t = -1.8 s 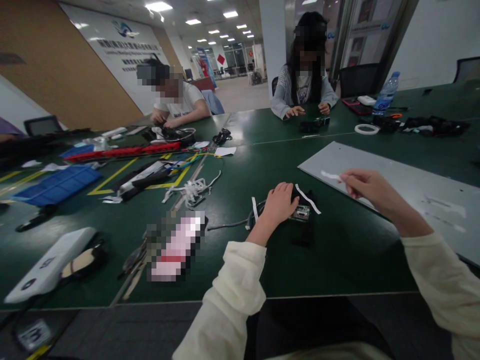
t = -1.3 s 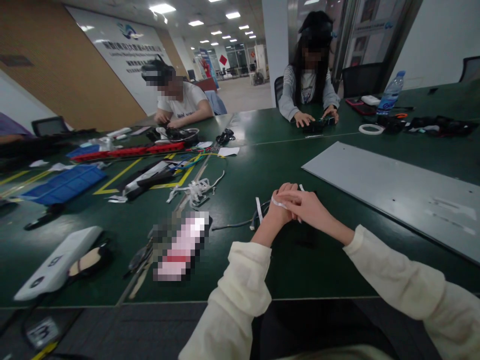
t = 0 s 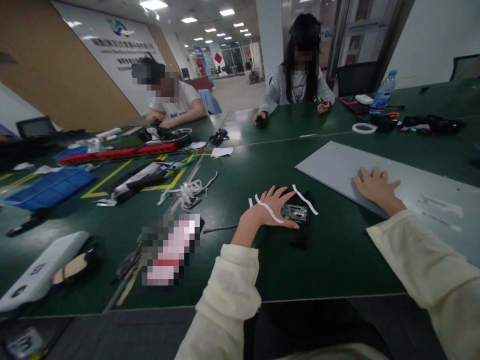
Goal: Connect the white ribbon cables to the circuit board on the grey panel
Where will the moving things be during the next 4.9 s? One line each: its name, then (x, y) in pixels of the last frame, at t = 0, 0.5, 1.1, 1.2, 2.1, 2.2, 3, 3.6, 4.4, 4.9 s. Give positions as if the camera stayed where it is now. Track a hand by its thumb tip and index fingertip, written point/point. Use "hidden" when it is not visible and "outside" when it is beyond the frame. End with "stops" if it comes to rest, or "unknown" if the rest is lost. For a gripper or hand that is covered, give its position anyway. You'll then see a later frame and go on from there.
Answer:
grey rectangular panel: (394, 190) (383, 190) (351, 200) (348, 201) (325, 203) (322, 203) (310, 203) stops
circuit board in black frame with cables: (293, 212) (292, 202) (292, 195) (292, 189) (314, 188) (313, 188) (309, 194) (309, 194) (306, 196) (303, 195)
white ribbon strip: (269, 209) (262, 204) (258, 201) (257, 195) (290, 191) (289, 191) (262, 193) (291, 197) stops
left hand: (295, 229)/(296, 192) (296, 219)/(294, 182) (295, 210)/(291, 171) (296, 207)/(291, 169) (320, 203)/(310, 171) (319, 203)/(308, 172) (290, 190)/(281, 171) (306, 186)/(306, 177) (298, 192)/(303, 178) (297, 194)/(304, 180)
right hand: (356, 175)/(361, 172) (345, 179)/(350, 173) (314, 200)/(315, 186) (310, 204)/(309, 189) unknown

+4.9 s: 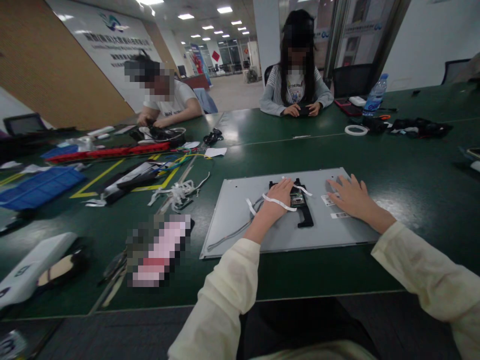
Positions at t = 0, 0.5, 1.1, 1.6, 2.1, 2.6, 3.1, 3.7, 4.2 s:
white ribbon strip: (278, 202) (279, 202) (279, 202) (277, 201) (275, 200) (277, 199) (276, 203) (276, 202) (227, 198)
left hand: (286, 196)/(294, 183) (288, 195)/(292, 183) (288, 194)/(292, 184) (287, 194)/(291, 184) (286, 194)/(290, 183) (287, 193)/(290, 183) (288, 195)/(294, 185) (286, 195)/(295, 186) (250, 195)/(249, 192)
right hand: (330, 195)/(329, 181) (311, 201)/(300, 186) (313, 202)/(301, 188) (314, 202)/(302, 190) (318, 206)/(305, 193) (317, 207)/(305, 201) (317, 208)/(307, 204) (317, 207)/(307, 202) (318, 203)/(307, 198)

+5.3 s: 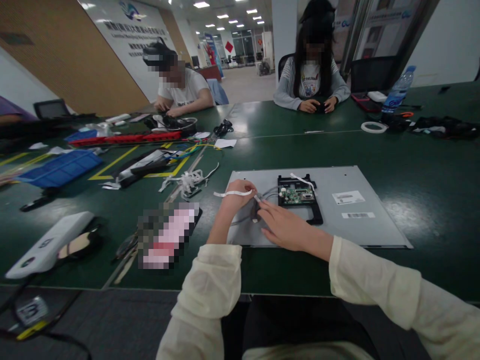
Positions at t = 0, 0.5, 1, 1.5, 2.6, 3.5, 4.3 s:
white ribbon strip: (233, 193) (239, 203) (235, 203) (236, 201) (316, 204) (317, 209) (316, 210)
left hand: (255, 191)/(256, 193) (255, 193)/(260, 187) (258, 194)/(257, 192) (255, 190)/(256, 190) (269, 182)/(272, 185) (327, 233)/(320, 214) (322, 232)/(312, 212)
right hand: (263, 230)/(257, 216) (262, 231)/(255, 214) (262, 230)/(256, 216) (270, 227)/(263, 222) (328, 197)/(334, 210) (327, 206)/(334, 215) (332, 206)/(337, 205)

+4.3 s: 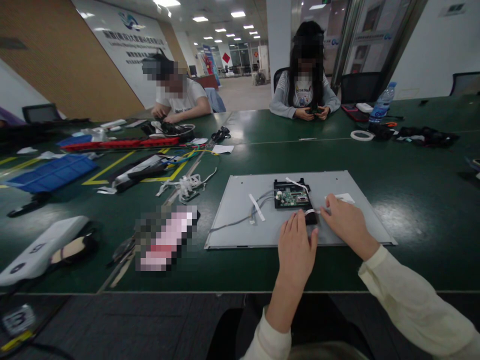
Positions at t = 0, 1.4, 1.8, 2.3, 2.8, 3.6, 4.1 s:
left hand: (315, 231)/(306, 213) (310, 231)/(309, 215) (312, 230)/(313, 214) (314, 230)/(313, 213) (314, 230)/(313, 214) (312, 229)/(310, 213) (300, 204)/(299, 202)
right hand: (324, 207)/(329, 207) (317, 208)/(318, 210) (315, 211)/(316, 210) (314, 210)/(316, 210) (314, 209)/(317, 210) (316, 210)/(317, 211) (319, 204)/(324, 210)

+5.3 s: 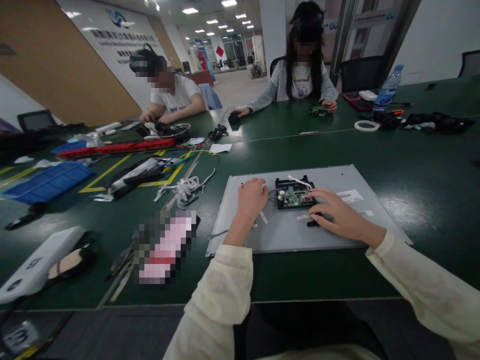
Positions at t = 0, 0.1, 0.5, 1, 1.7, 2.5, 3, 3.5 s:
grey rectangular panel: (299, 207) (299, 207) (299, 207) (299, 207) (299, 207) (306, 204) (359, 185) (400, 182)
circuit board in black frame with cables: (294, 196) (294, 196) (294, 196) (294, 196) (294, 196) (299, 190) (347, 169) (392, 168)
right hand: (315, 218)/(309, 217) (313, 218)/(307, 217) (307, 231)/(295, 222) (309, 225)/(300, 219) (310, 225)/(304, 223) (304, 240)/(294, 213) (325, 194)/(330, 180) (358, 177)/(369, 171)

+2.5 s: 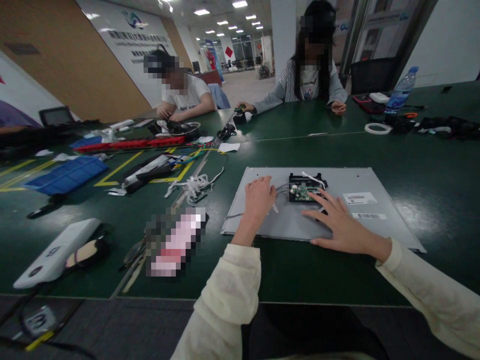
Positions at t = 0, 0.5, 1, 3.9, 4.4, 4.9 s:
grey rectangular panel: (315, 205) (369, 188) (412, 187) (430, 181) stops
circuit board in black frame with cables: (307, 191) (356, 171) (403, 172) hidden hidden hidden
left hand: (271, 187)/(271, 180) (272, 188)/(273, 182) (275, 190)/(276, 186) (277, 193)/(279, 193) (277, 193)/(279, 193) (274, 190)/(277, 188)
right hand: (312, 241)/(302, 214) (333, 196)/(339, 183) (368, 180)/(379, 175) unknown

